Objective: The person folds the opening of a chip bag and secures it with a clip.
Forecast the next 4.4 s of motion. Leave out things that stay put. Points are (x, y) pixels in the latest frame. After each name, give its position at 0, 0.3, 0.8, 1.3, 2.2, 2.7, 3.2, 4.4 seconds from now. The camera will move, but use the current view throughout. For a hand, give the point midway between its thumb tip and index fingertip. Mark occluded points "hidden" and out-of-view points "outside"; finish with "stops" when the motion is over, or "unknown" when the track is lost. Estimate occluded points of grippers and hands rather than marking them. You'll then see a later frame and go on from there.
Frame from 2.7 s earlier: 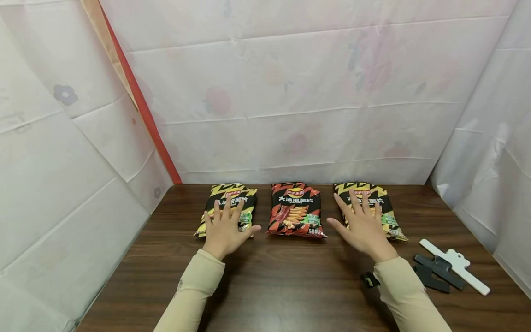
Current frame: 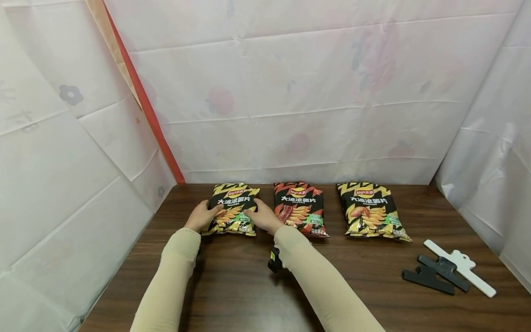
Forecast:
yellow and black chip bag: (232, 209) (232, 209) (232, 209) (231, 208) (231, 211) (235, 214) (242, 216) (266, 223)
left hand: (211, 205) (210, 207) (208, 207) (206, 207) (205, 210) (209, 212) (216, 214) (236, 217)
right hand: (242, 205) (242, 206) (243, 205) (246, 205) (248, 206) (252, 208) (259, 209) (285, 215)

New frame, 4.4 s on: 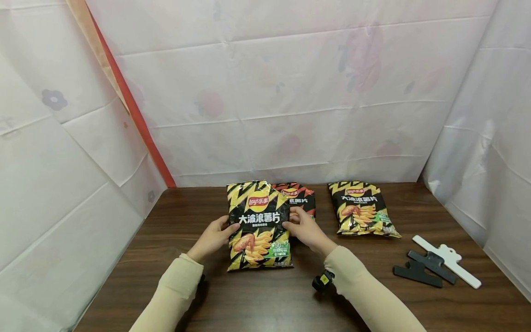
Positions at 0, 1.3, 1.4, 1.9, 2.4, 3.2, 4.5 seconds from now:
yellow and black chip bag: (259, 225) (280, 228) (279, 228) (283, 230) stops
left hand: (228, 220) (249, 224) (249, 224) (254, 227) (254, 227) (252, 227) (247, 206)
right hand: (278, 216) (301, 219) (300, 219) (305, 218) (310, 207) (306, 209) (306, 209)

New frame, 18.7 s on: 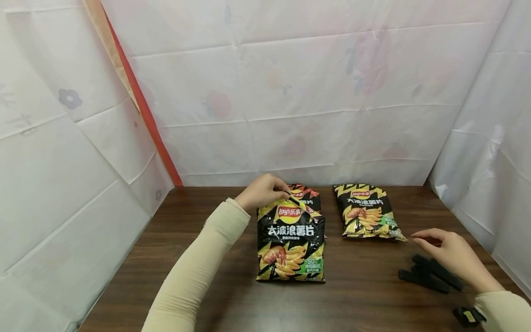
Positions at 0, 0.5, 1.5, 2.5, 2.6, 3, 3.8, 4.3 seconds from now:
black bag clip: (424, 279) (424, 279) (424, 278) (418, 271) (417, 270) (410, 261) (389, 239) (371, 224)
right hand: (406, 239) (419, 256) (419, 272) (417, 267) (416, 264) (406, 252) (387, 232) (369, 215)

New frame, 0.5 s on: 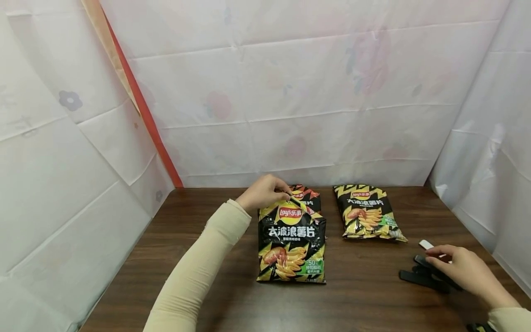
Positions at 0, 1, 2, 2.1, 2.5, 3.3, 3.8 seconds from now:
black bag clip: (424, 279) (424, 278) (418, 272) (417, 270) (411, 262) (389, 239) (371, 225)
right hand: (420, 256) (419, 273) (418, 268) (416, 265) (406, 252) (387, 232) (369, 216)

